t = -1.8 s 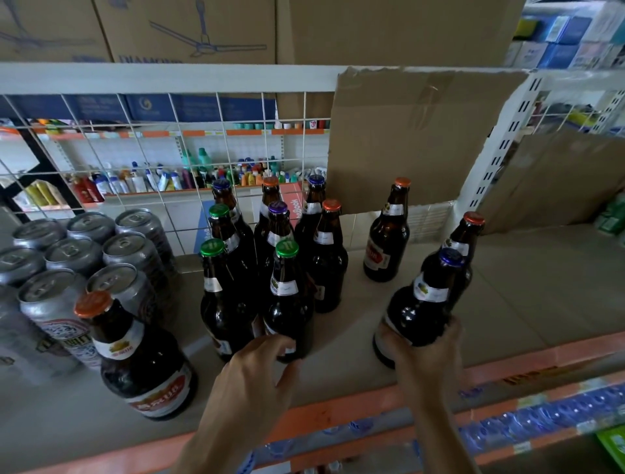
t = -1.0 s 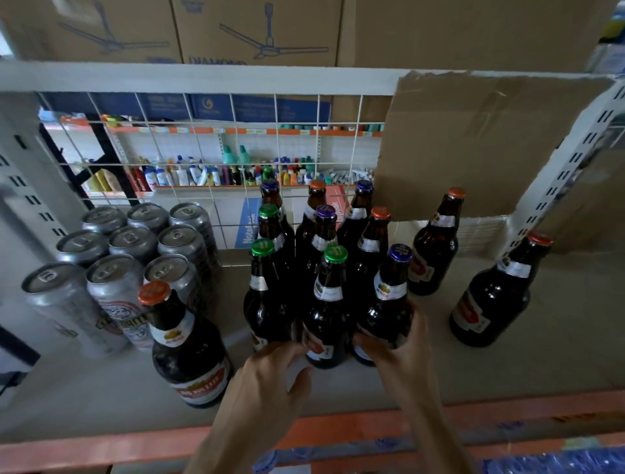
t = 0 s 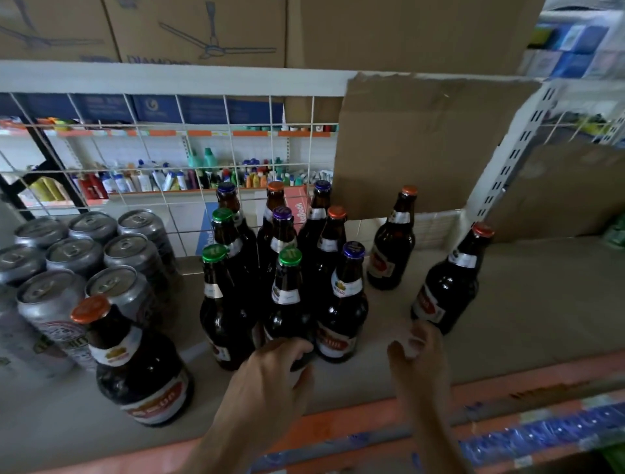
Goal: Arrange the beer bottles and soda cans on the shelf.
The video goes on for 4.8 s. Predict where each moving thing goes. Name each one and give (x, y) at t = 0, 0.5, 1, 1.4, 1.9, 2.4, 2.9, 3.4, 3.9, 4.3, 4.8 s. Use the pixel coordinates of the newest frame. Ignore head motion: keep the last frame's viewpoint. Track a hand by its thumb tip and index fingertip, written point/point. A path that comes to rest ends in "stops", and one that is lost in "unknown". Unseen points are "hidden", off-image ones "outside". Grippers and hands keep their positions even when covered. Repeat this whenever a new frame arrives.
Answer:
brown beer bottle with orange cap: (392, 243) (392, 243) (396, 238) (396, 238) (366, 227) (360, 224) stops
brown beer bottle with orange cap: (449, 283) (449, 283) (449, 283) (449, 283) (449, 283) (449, 283) (449, 283) (450, 284) (452, 280) (438, 279) (387, 260)
left hand: (315, 365)/(318, 344) (347, 365)/(349, 342) (359, 353)/(361, 341) (367, 331)/(366, 318) (358, 332)/(351, 306) (348, 333)/(345, 310) (372, 339)/(369, 330) (384, 360)/(378, 339) (387, 345)/(384, 327) (388, 346)/(382, 334) (369, 345)/(363, 322)
right hand: (394, 342)/(413, 319) (431, 292)/(485, 292) (373, 264)/(401, 245) (373, 253)/(401, 239) (343, 242)/(361, 242) (338, 244)/(354, 237) (373, 309)/(372, 301) (413, 316)/(461, 305) (410, 295)/(467, 290) (406, 299)/(444, 285) (362, 284)/(392, 262)

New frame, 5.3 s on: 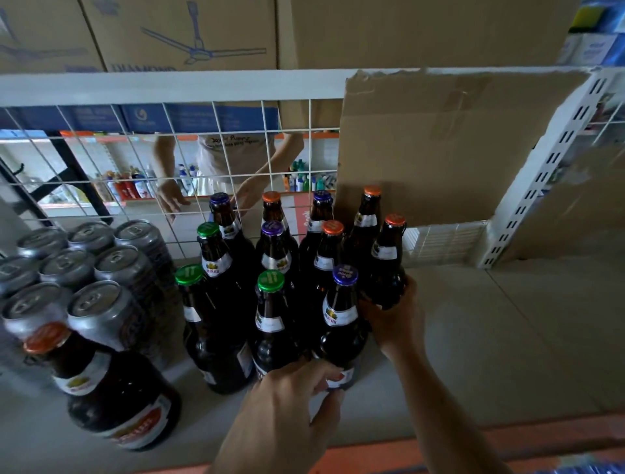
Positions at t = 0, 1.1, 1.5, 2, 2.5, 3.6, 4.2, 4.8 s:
brown beer bottle with orange cap: (115, 393) (115, 393) (115, 393) (107, 391) (134, 412) (420, 337) (400, 316) (397, 317)
left hand: (344, 397)/(347, 372) (281, 399)/(287, 387) (165, 453)/(182, 421) (56, 469)/(55, 433) (96, 453)/(91, 395) (340, 393)/(346, 348) (308, 382)/(316, 356) (279, 384)/(286, 361)
right hand: (356, 301)/(387, 274) (357, 344)/(373, 313) (172, 414)/(185, 390) (62, 438)/(104, 353) (89, 464)/(118, 397) (391, 347)/(416, 326) (369, 326)/(396, 290) (370, 324)/(399, 289)

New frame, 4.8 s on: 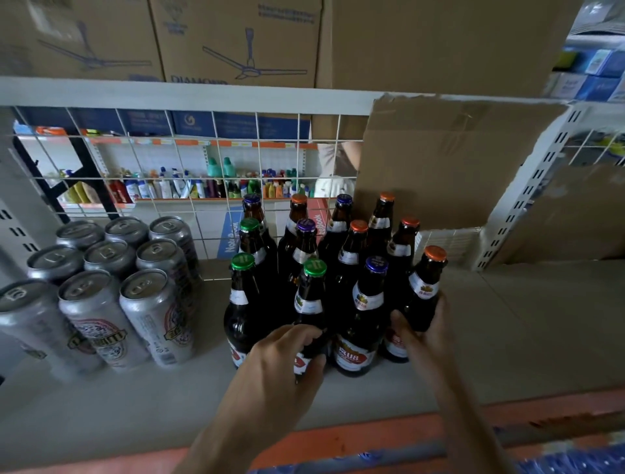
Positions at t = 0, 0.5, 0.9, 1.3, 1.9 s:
left hand: (321, 358)/(326, 338) (257, 366)/(266, 347) (227, 387)/(228, 363) (248, 368)/(224, 326) (251, 377)/(246, 345)
right hand: (393, 309)/(415, 281) (323, 324)/(335, 325) (291, 356)/(320, 372) (298, 360)/(315, 364) (293, 372)/(313, 372)

